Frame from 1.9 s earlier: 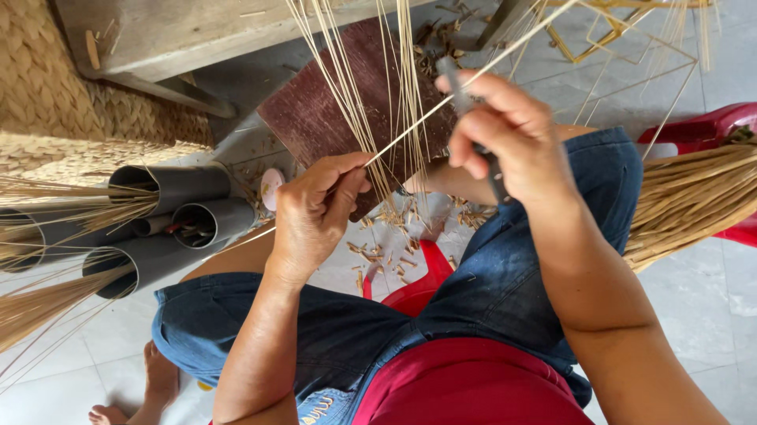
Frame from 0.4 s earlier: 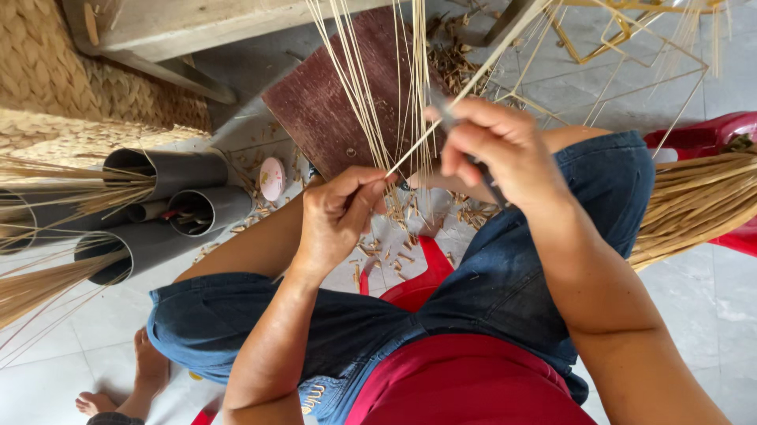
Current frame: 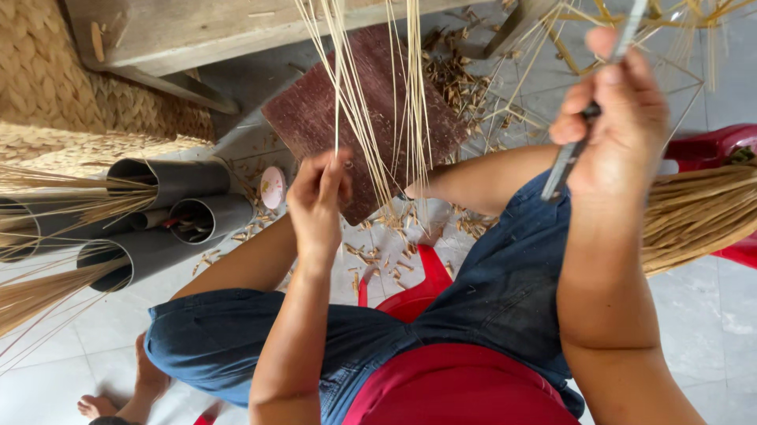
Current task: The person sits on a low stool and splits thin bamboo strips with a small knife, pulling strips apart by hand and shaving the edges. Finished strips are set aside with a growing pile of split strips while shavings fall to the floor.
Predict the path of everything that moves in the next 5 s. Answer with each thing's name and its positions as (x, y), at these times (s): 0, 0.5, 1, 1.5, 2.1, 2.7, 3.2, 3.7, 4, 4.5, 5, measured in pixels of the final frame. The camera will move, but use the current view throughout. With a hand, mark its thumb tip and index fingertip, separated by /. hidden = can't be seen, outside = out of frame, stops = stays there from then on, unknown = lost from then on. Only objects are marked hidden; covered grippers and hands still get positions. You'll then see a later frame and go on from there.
small knife with black handle: (595, 104) (536, 123) (522, 127) (511, 127) (504, 125) (501, 126) (488, 131) (431, 178) (436, 172) (489, 150) (485, 157)
thin pale bamboo strip: (337, 132) (387, 30) hidden hidden hidden hidden hidden hidden hidden hidden hidden
thin pale bamboo strip: hidden hidden hidden (327, 73) (309, 69) (307, 70) (271, 71) (385, 170) (402, 160) (410, 162) (426, 158)
left hand: (338, 162)/(346, 155) (398, 41)/(377, 22) (330, 85)/(326, 89) (330, 81)/(331, 86) (309, 76)/(306, 79) (293, 38)/(294, 43) (262, 28)/(275, 24) (364, 190)/(370, 180) (392, 180)/(399, 165) (371, 195)/(381, 184) (383, 199)/(393, 184)
right hand: (613, 67)/(602, 50) (539, 94)/(520, 75) (524, 99)/(506, 84) (509, 100)/(492, 86) (500, 100)/(483, 84) (495, 101)/(478, 85) (481, 108)/(462, 92) (427, 170)/(403, 126) (432, 170)/(412, 136) (489, 137)/(472, 103) (486, 147)/(470, 112)

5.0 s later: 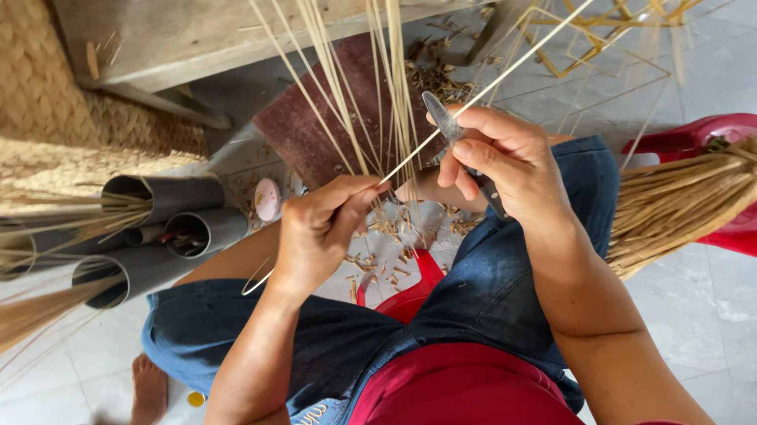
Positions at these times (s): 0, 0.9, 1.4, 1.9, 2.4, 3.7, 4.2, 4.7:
small knife with black handle: (465, 153) (546, 135) (507, 120) (471, 141) (407, 174) (477, 138) (506, 127) (603, 99)
thin pale bamboo strip: (409, 157) (376, 136) (405, 151) (126, 205) (387, 138) (401, 145) (413, 147) (412, 148)
left hand: (371, 198)/(380, 184) (325, 188)/(332, 181) (342, 201)/(350, 197) (20, 221)/(19, 212) (307, 163)/(312, 154) (339, 199)/(347, 193) (336, 203)/(343, 197) (303, 213)/(310, 205)
right hand: (465, 143)/(448, 112) (542, 109)/(534, 60) (511, 103)/(498, 72) (474, 132)/(451, 115) (399, 175)/(379, 121) (473, 126)/(457, 93) (503, 113)/(486, 79) (626, 67)/(627, 36)

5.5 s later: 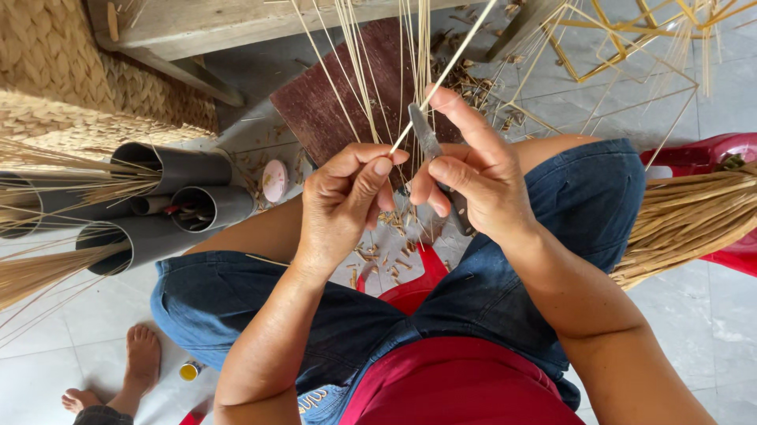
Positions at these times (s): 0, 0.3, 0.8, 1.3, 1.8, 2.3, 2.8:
small knife with black handle: (439, 168) (447, 162) (634, 105) (516, 124) (659, 89) (580, 112) (573, 112)
thin pale bamboo strip: (400, 141) (402, 139) (389, 135) (413, 160) (313, 90) outside hidden
left hand: (383, 162)/(400, 157) (386, 157)/(403, 155) (375, 156)/(391, 154) (381, 185)/(394, 186) (310, 117)/(328, 108) outside (322, 67)/(311, 61)
right hand: (437, 161)/(432, 92) (454, 148)/(449, 105) (657, 62)/(642, 74) (518, 105)/(500, 78) (688, 62)/(692, 40) (594, 84)/(584, 57) (583, 87)/(568, 73)

